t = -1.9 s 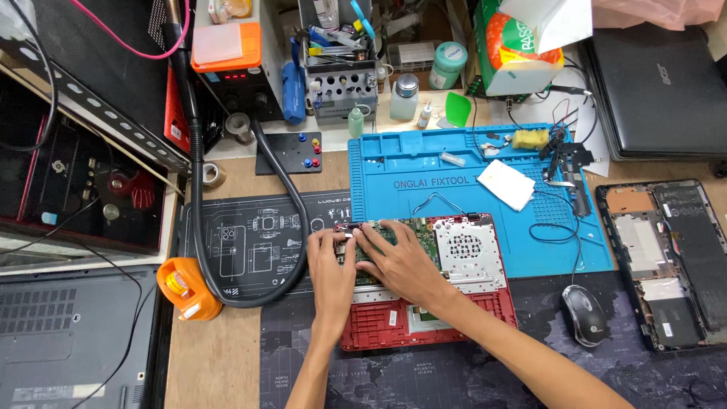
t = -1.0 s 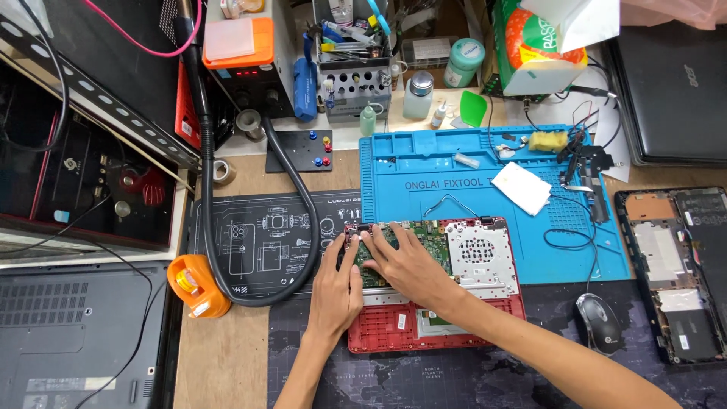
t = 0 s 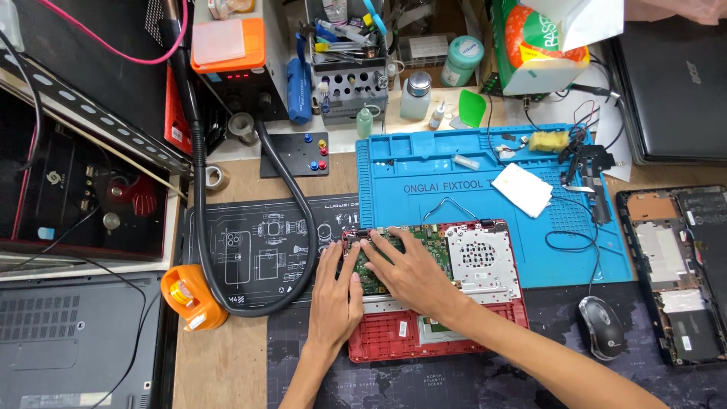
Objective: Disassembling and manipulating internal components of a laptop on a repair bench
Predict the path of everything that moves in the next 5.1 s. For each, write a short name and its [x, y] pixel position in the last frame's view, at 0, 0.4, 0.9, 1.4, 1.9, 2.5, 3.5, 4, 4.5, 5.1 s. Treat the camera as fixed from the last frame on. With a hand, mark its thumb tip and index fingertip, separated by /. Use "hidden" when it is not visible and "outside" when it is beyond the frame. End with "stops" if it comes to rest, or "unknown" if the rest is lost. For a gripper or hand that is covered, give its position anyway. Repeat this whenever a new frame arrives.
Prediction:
red laptop with exposed motherboard: [434, 290] [434, 290] [434, 290] [431, 293] [424, 277] stops
metal tweezers: hidden hidden hidden hidden hidden hidden hidden [389, 63] [468, 205] [481, 262]
left hand: [353, 276]/[356, 244] [352, 272]/[358, 246] [329, 286]/[334, 257] [358, 305]/[358, 276] [353, 279]/[351, 256] [347, 237]/[347, 210] [348, 236]/[351, 213] [347, 237]/[350, 214] [350, 238]/[354, 217] [415, 284]/[423, 261]
right hand: [368, 268]/[362, 242] [364, 269]/[360, 246] [494, 287]/[496, 256] [506, 296]/[506, 275] [490, 291]/[493, 270] [439, 191]/[441, 178] [347, 97]/[369, 79] [367, 89]/[367, 89] [467, 208]/[458, 186] [481, 274]/[470, 261]

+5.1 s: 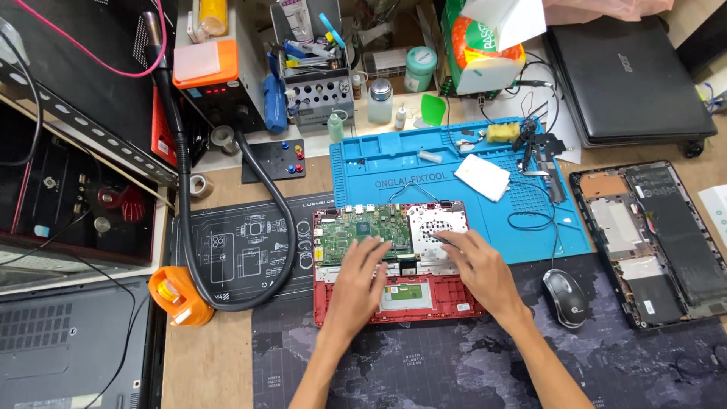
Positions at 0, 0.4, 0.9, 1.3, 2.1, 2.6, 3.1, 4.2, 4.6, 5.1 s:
metal tweezers: [444, 241] [433, 250] [430, 258] [430, 258] [439, 259] [438, 259] [436, 264] [425, 269] stops
left hand: [385, 267]/[391, 244] [390, 272]/[397, 252] [396, 271]/[402, 258] [405, 274]/[407, 266] [402, 267]/[406, 257] [401, 266]/[405, 257] [401, 267]/[406, 258] [418, 298]/[406, 267] stops
right hand: [445, 252]/[435, 241] [442, 261]/[431, 242] [437, 268]/[428, 249] [438, 267]/[428, 248] [452, 263]/[440, 258] [451, 266]/[439, 261] [448, 269]/[436, 266] [440, 278]/[432, 264] stops

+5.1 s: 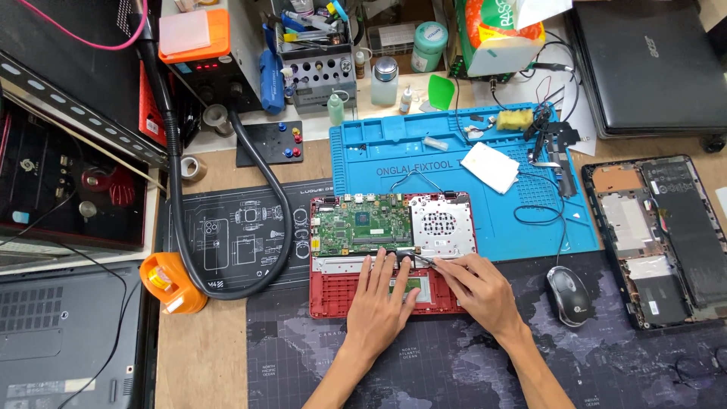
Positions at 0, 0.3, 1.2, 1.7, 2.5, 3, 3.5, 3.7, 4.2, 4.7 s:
metal tweezers: [429, 261] [431, 261] [431, 263] [431, 262] [439, 261] [472, 237] [457, 229] [453, 233] [447, 245] [446, 246]
left hand: [419, 290]/[408, 259] [419, 291]/[408, 260] [418, 290]/[410, 260] [417, 288]/[408, 258] [403, 258]/[396, 252] [402, 256]/[396, 251] [403, 254]/[397, 250] [403, 254]/[398, 250] [406, 253]/[401, 256] [408, 253]/[400, 255]
right hand: [444, 272]/[436, 260] [443, 272]/[437, 260] [446, 273]/[438, 261] [446, 272]/[438, 261] [449, 272]/[444, 258] [472, 252]/[479, 226] [457, 236]/[447, 223] [438, 240]/[428, 228] [434, 246]/[434, 242] [433, 247]/[433, 246]

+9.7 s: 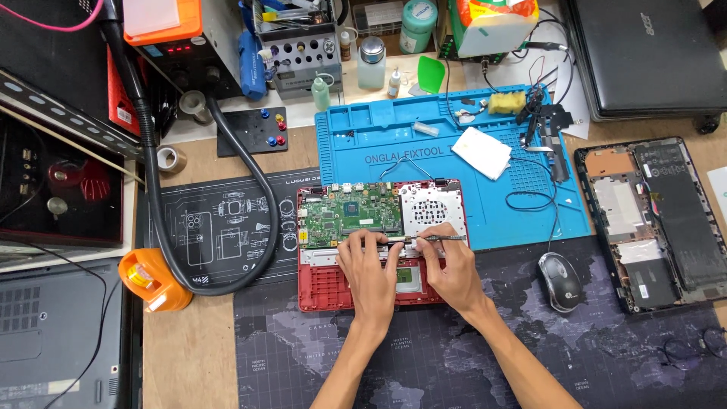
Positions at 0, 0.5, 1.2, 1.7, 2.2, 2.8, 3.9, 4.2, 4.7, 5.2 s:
metal tweezers: [432, 237] [432, 238] [422, 242] [421, 242] [424, 243] [422, 243] [435, 202] [409, 175] [330, 95] [320, 36]
left hand: [398, 242]/[385, 247] [401, 243]/[387, 249] [397, 243]/[390, 240] [372, 250]/[384, 248] [372, 252]/[382, 245] [372, 250]/[383, 250] [312, 199]/[310, 177] stops
right hand: [421, 239]/[419, 241] [421, 240]/[418, 240] [422, 245]/[414, 248] [421, 245]/[413, 245] [420, 246]/[413, 248] [419, 246]/[411, 248] [432, 220]/[421, 207] [394, 195]/[385, 178] [317, 109]/[322, 96] [307, 58]/[306, 53]

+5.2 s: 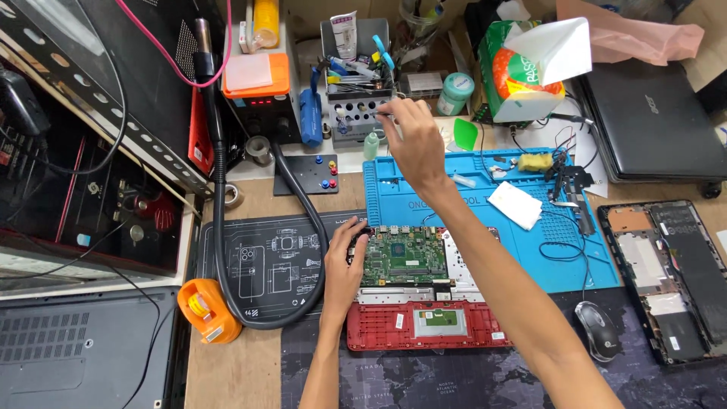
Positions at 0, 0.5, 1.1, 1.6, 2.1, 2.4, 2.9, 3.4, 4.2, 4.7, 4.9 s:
left hand: [365, 236]/[368, 222] [364, 237]/[367, 222] [366, 239]/[369, 222] [364, 280]/[358, 258] [362, 313]/[353, 282] [355, 320]/[348, 283] [351, 316]/[346, 287] [348, 293]/[338, 272] [390, 306]/[388, 292] [372, 299]/[370, 276] [367, 270]/[361, 249]
right hand: [379, 116]/[380, 113] [367, 117]/[378, 104] [494, 234]/[491, 229] [509, 280]/[506, 267] [503, 286]/[503, 269] [501, 285]/[503, 269] [498, 285]/[500, 270] [494, 285]/[499, 269] [490, 288]/[492, 274] stops

